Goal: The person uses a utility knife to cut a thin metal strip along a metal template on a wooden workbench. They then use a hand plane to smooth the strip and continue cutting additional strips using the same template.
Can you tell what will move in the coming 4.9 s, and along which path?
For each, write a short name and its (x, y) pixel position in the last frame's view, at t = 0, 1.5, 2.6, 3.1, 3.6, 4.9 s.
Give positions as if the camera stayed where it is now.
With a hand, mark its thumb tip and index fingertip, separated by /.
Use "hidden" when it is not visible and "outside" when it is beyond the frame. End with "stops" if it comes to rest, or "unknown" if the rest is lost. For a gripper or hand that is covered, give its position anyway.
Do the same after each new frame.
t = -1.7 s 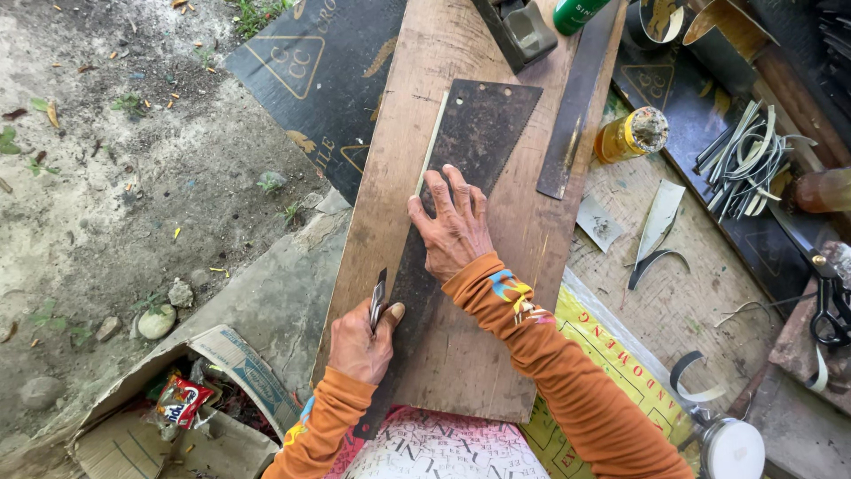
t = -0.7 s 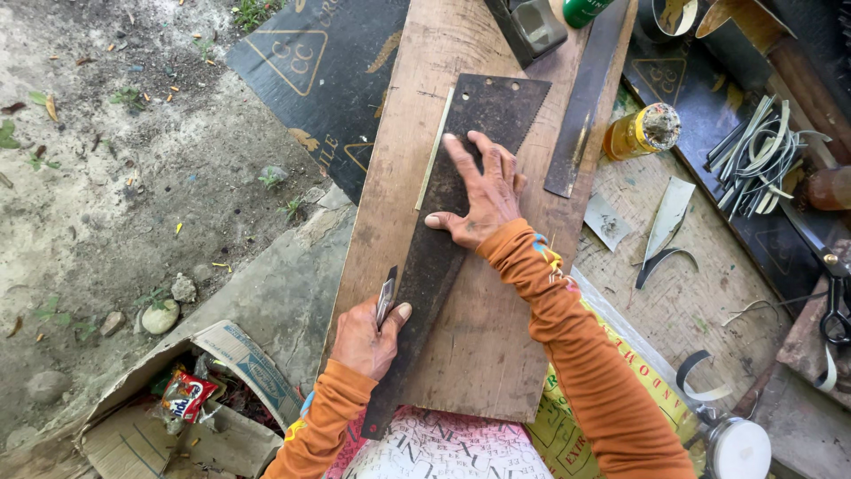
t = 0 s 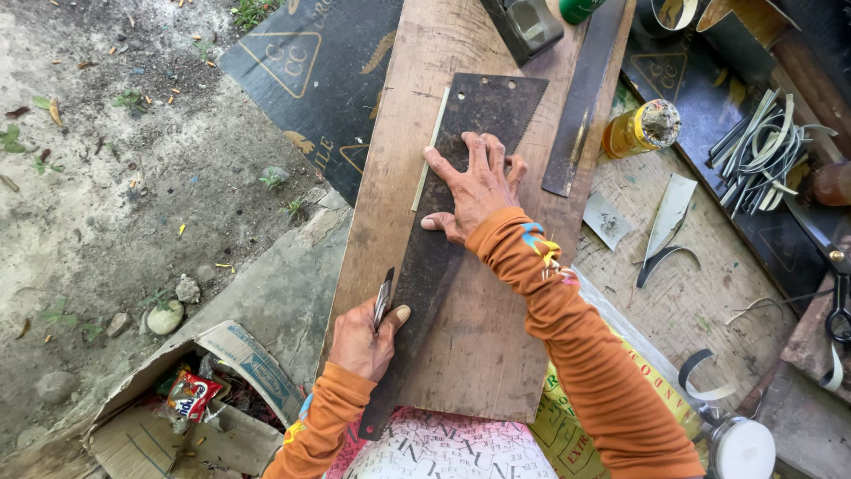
utility knife: (383, 298) (384, 298) (368, 311) (332, 227) (427, 123) (434, 114)
left hand: (402, 311)/(389, 319) (401, 311)/(389, 318) (379, 315)/(376, 328) (342, 233)/(351, 222) (425, 134)/(431, 136) (431, 125)/(426, 122)
right hand: (427, 231)/(426, 156) (425, 226)/(425, 160) (426, 221)/(426, 155) (423, 227)/(458, 109) (428, 223)/(451, 114) (436, 222)/(452, 118)

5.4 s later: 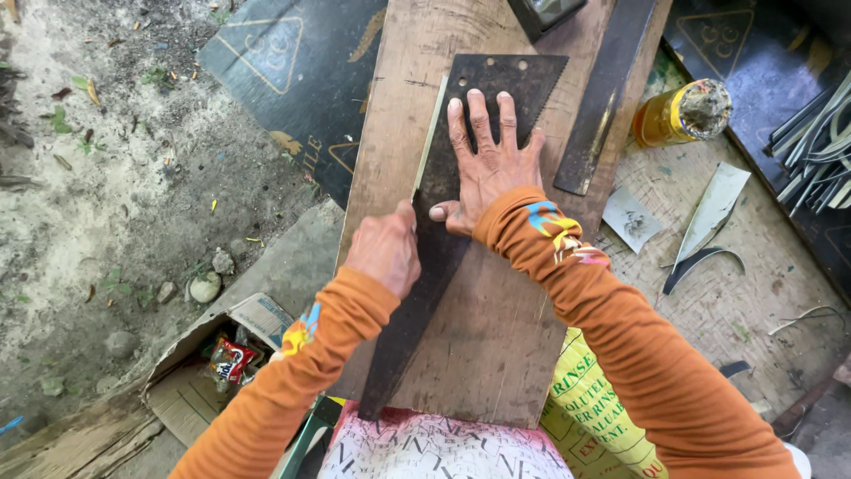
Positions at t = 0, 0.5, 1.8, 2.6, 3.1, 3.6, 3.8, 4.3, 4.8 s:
utility knife: (414, 205) (399, 186) (429, 134) (405, 168) (436, 90) (440, 92) (440, 104) (432, 139) (399, 248)
left hand: (406, 228)/(403, 229) (398, 203)/(409, 194) (421, 153)/(421, 157) (398, 185)/(405, 190) (431, 97)/(431, 109) (434, 117)/(432, 109) (429, 131)/(426, 128) (422, 171)/(419, 168) (390, 269)/(398, 249)

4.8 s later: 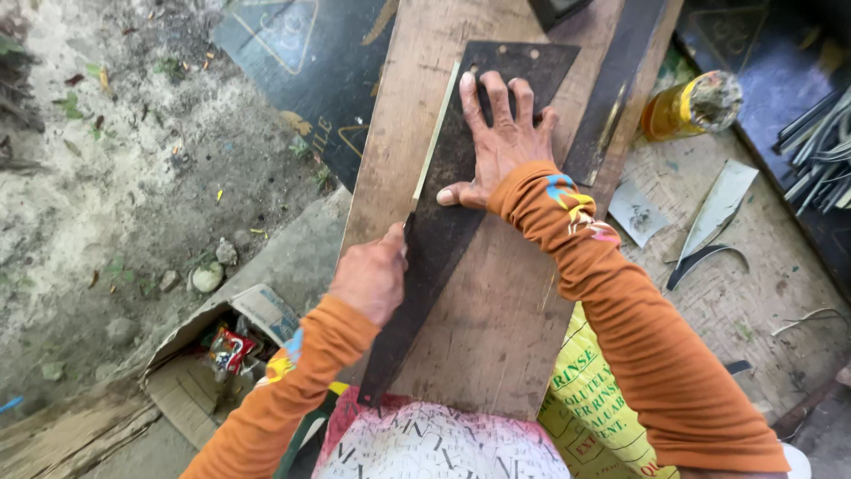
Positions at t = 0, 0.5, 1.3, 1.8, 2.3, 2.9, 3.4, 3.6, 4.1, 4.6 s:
utility knife: (407, 232) (452, 74) (456, 77) (448, 114) (389, 182) (457, 58) (453, 75) (455, 73) (440, 114) (389, 100)
left hand: (397, 251)/(406, 233) (450, 77)/(454, 94) (451, 102)/(448, 100) (438, 146)/(435, 130) (387, 194)/(402, 171) (456, 67)/(459, 90) (448, 81)/(448, 91) (447, 79)/(443, 89) (440, 135)/(433, 125) (415, 83)/(389, 99)

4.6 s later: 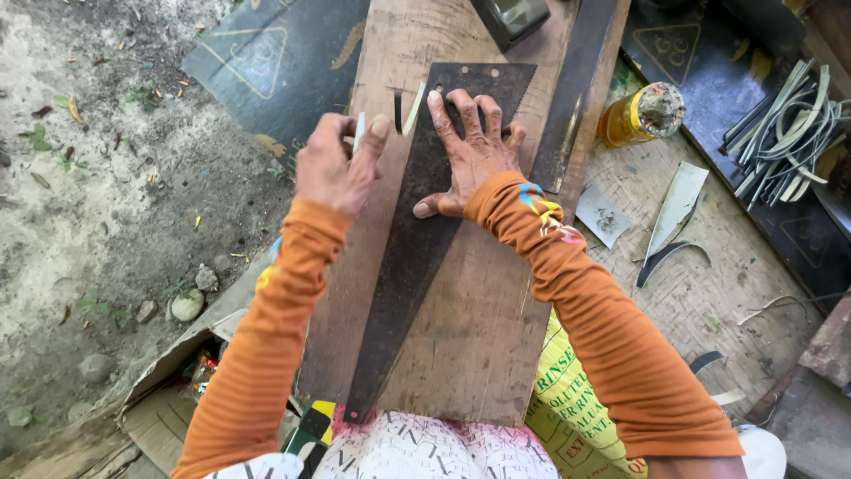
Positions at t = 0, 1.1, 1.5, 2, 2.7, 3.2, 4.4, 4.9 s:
utility knife: (359, 134) (302, 54) (338, 316) (357, 345) (325, 370) (339, 355) (345, 373) (356, 368)
dark tapered saw blade template: (428, 210) (428, 210) (424, 231) (430, 243) (387, 249) (429, 228) (437, 236) (437, 264)
thin pale sheet being cut: (428, 132) (428, 132) (428, 132) (428, 132) (428, 132) hidden (411, 171) (358, 215)
thin curled cut strip: (411, 120) (339, 87) (326, 79) stops
left hand: (383, 119)/(360, 133) (313, 57)/(308, 57) (367, 321)/(338, 311) (382, 370)/(351, 353) (339, 380)/(362, 379) (358, 362)/(370, 357) (371, 376)/(378, 371) (379, 368)/(382, 370)
right hand: (421, 224)/(432, 100) (424, 224)/(437, 102) (419, 220)/(455, 141) (445, 261)/(477, 223) (426, 256)/(416, 234) (452, 224)/(441, 190) (460, 196)/(453, 170) (507, 248)/(501, 238)

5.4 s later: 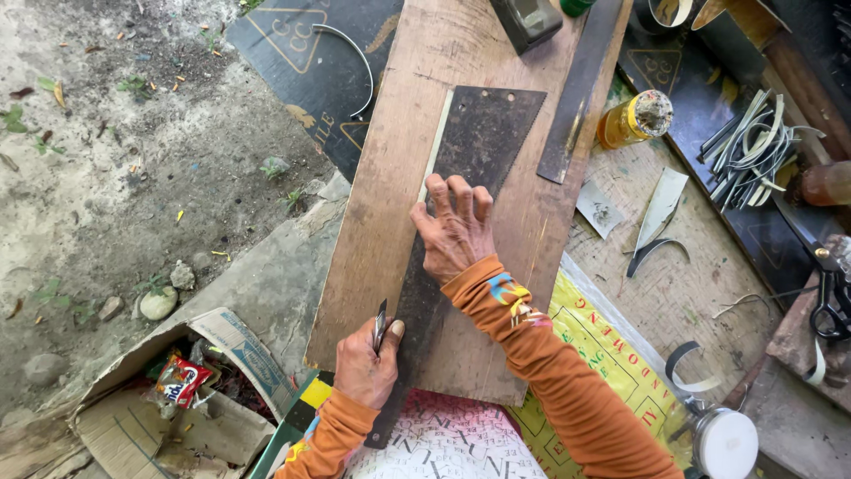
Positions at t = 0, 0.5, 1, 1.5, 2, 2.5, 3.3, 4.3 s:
utility knife: (379, 327) (381, 312) (383, 307) stops
dark tapered saw blade template: (444, 236) (446, 224) (448, 216) stops
right hand: (431, 233)/(423, 211) (421, 226)/(419, 214) (424, 232)/(419, 210) (450, 249)/(423, 205) (448, 253)/(423, 206) (446, 252)/(422, 206) (442, 216)/(442, 163) (429, 207)/(448, 147)

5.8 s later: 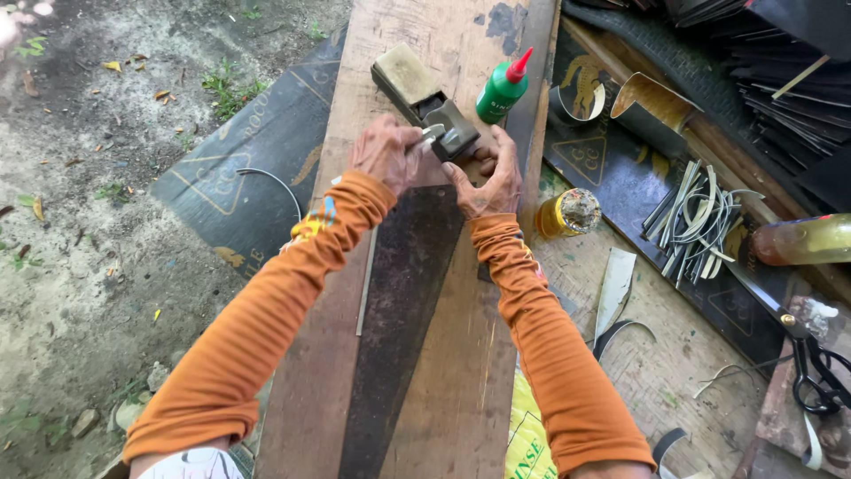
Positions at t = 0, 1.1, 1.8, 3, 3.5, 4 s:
utility knife: (425, 134) (439, 145) (432, 132) (439, 151) (442, 156) (427, 154)
left hand: (424, 144)/(420, 139) (426, 147)/(426, 147) (435, 148)/(426, 148) (434, 150)/(424, 152) (434, 156)/(427, 157) (427, 149)/(423, 163)
right hand: (446, 168)/(493, 130) (448, 165)/(487, 139) (443, 170)/(483, 147) (439, 173)/(477, 155) stops

